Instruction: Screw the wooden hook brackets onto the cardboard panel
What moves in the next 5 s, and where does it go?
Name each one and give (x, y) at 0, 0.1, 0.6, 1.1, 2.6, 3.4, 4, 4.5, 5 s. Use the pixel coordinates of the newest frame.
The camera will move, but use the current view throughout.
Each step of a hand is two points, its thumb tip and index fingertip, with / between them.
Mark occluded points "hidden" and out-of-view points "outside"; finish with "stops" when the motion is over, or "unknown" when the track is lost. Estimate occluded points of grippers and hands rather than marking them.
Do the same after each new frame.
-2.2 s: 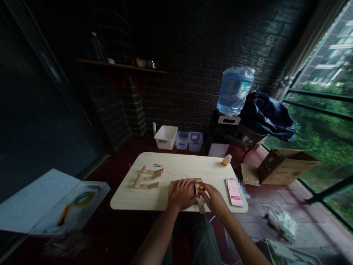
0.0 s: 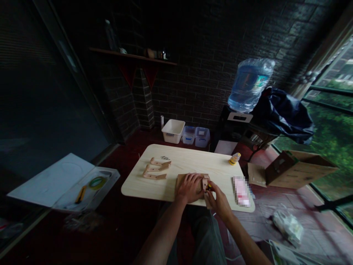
yellow and black screwdriver: (210, 187) (210, 186) (209, 187) (210, 188) (208, 187) (229, 204) (225, 189) (223, 184) (223, 185)
wooden hook bracket: (207, 196) (208, 195) (207, 195) (207, 195) (207, 195) (208, 192) (210, 191) (209, 191) (203, 175)
left hand: (205, 191)/(205, 178) (205, 191)/(205, 178) (205, 190)/(205, 178) (206, 191)/(205, 178) (206, 190)/(205, 178) (205, 187)/(205, 178) (207, 182)/(206, 175) (199, 184)/(197, 173) (192, 183)/(187, 178)
right hand: (209, 193)/(208, 182) (209, 193)/(208, 182) (209, 193)/(207, 184) (211, 192)/(210, 183) (209, 191)/(207, 179) (231, 203)/(235, 200) (225, 188)/(226, 188) (223, 185)/(225, 188) (226, 188)/(225, 190)

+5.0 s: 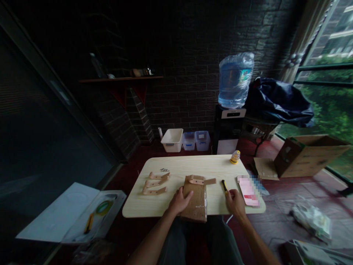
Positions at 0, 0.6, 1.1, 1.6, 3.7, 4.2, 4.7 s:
wooden hook bracket: (159, 177) (159, 177) (159, 177) (159, 177) hidden (174, 166) (206, 207)
left hand: (191, 192)/(186, 188) (189, 194)/(182, 184) (189, 184)/(188, 175) (189, 182)/(188, 176) unknown
right hand: (228, 191)/(229, 194) (226, 194)/(229, 193) (206, 181)/(207, 176) (205, 181)/(205, 180) (196, 208)/(203, 195) (203, 213)/(209, 199) (208, 221)/(207, 210)

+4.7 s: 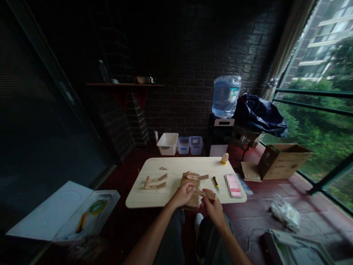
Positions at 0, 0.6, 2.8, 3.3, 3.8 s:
wooden hook bracket: (201, 193) (195, 194) (195, 184) stops
right hand: (204, 195)/(202, 191) (205, 193)/(203, 193) (209, 190)/(210, 192) unknown

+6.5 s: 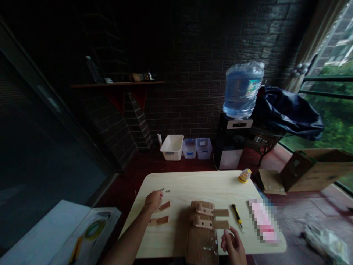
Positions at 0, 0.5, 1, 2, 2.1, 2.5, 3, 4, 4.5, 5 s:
wooden hook bracket: (210, 223) (210, 223) (210, 223) (210, 223) (210, 223) (211, 226) (213, 230) (214, 229) stops
small metal screw: (162, 189) (171, 183) (209, 227) (218, 244) (218, 246) hidden hidden hidden hidden hidden
left hand: (161, 200)/(163, 198) (172, 187)/(173, 186) (208, 230)/(211, 226) (215, 248)/(216, 240) (217, 249)/(217, 241) (198, 230)/(193, 218) (200, 223)/(199, 216) stops
right hand: (226, 233)/(226, 229) (228, 234)/(227, 229) (226, 235)/(226, 234) (221, 261)/(217, 252) (220, 258)/(215, 249) (230, 247)/(225, 235) (235, 229)/(236, 226) (233, 227)/(234, 224) (233, 226)/(232, 224) (242, 227)/(241, 224)

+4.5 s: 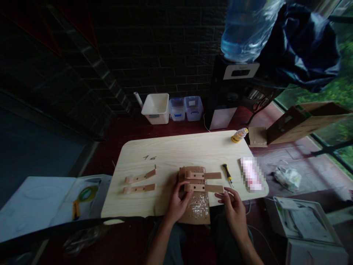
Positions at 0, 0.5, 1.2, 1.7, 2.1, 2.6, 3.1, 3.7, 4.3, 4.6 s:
wooden hook bracket: (203, 188) (203, 188) (204, 190) (206, 199) (205, 190) stops
left hand: (192, 191)/(189, 184) (190, 192)/(188, 185) (191, 194)/(189, 187) (191, 199)/(192, 193) (193, 191)/(192, 184) stops
right hand: (226, 195)/(224, 189) (237, 196)/(234, 190) (226, 193)/(224, 187) (225, 204)/(224, 199) (225, 192)/(223, 187) (224, 193)/(222, 188) (220, 191)/(218, 187) stops

